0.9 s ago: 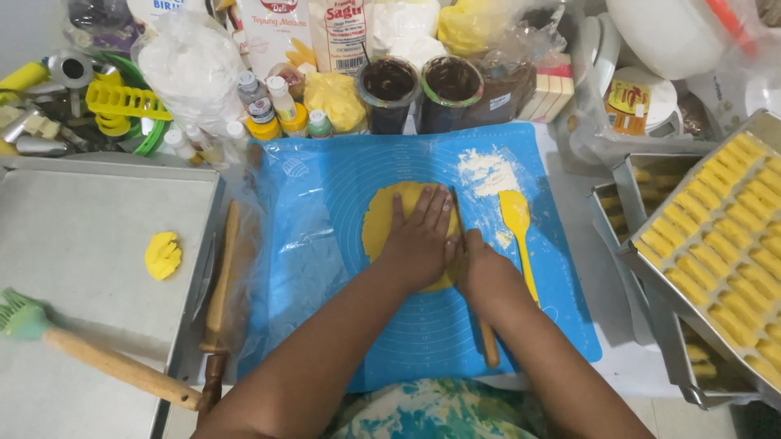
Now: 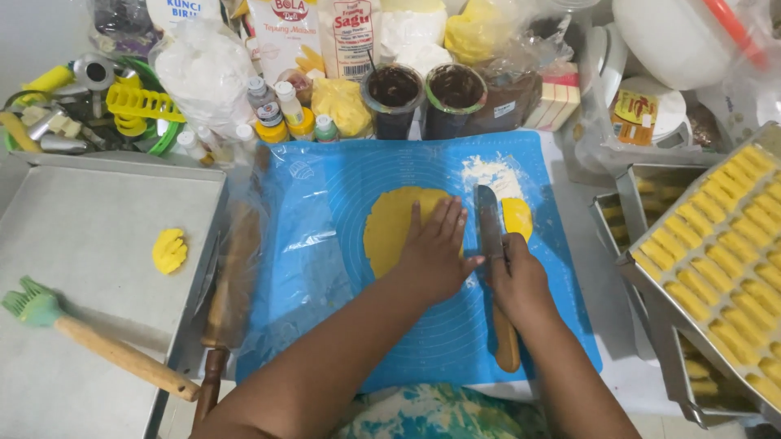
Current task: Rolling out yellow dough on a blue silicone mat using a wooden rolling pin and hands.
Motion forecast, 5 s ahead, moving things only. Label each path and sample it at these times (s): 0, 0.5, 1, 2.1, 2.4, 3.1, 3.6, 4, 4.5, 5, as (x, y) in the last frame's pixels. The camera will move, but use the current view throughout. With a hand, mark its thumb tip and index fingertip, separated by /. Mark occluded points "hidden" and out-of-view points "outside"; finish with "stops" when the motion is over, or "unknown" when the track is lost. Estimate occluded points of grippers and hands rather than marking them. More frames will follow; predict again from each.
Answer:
kitchen knife with wooden handle: (497, 278) (483, 271) (372, 295) (379, 294) (376, 292) (476, 277) (380, 304) (381, 302) (381, 300) (375, 287)
left hand: (485, 257)/(464, 210) (372, 215)/(371, 192) (354, 275)/(336, 224) (348, 275)/(331, 224) (349, 276)/(332, 224) (390, 289)/(359, 247) (363, 291)/(359, 247) (357, 293)/(359, 248) stops
right hand: (496, 253)/(493, 247) (481, 246)/(484, 236) (366, 277)/(367, 229) (381, 277)/(383, 227) (377, 279)/(378, 230) (481, 253)/(492, 222) (373, 281)/(374, 236) (376, 286)/(383, 232) (377, 284)/(384, 233) (361, 255)/(379, 217)

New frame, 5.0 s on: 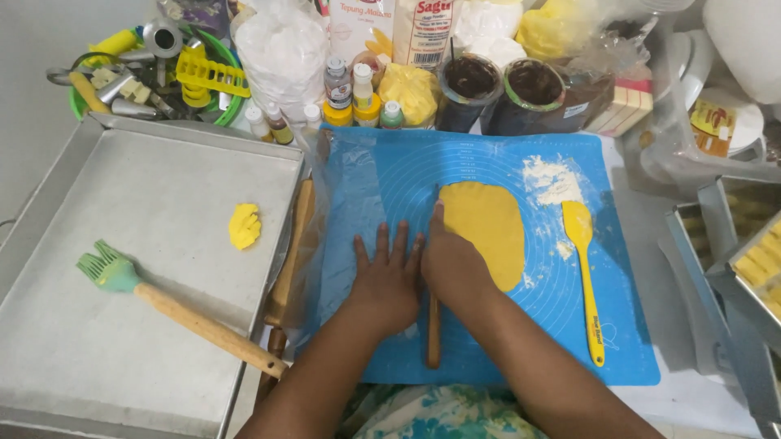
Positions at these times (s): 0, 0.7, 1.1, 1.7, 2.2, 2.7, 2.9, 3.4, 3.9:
kitchen knife with wooden handle: (434, 278) (457, 274) (537, 274) (553, 280) (555, 280) (549, 280) (553, 278) (555, 277) (562, 279)
left hand: (418, 282)/(421, 239) (420, 274)/(420, 238) (452, 270)/(424, 231) (484, 248)/(438, 204) (495, 244)/(452, 198) (508, 215)/(463, 175) (456, 190)/(445, 163) (325, 174)/(330, 148) (313, 157)/(329, 144)
right hand: (424, 245)/(441, 208) (455, 239)/(461, 197) (546, 243)/(556, 210) (563, 250)/(573, 218) (560, 248)/(570, 214) (558, 248)/(565, 218) (564, 248)/(574, 218) (561, 256)/(568, 225) (560, 254)/(561, 226)

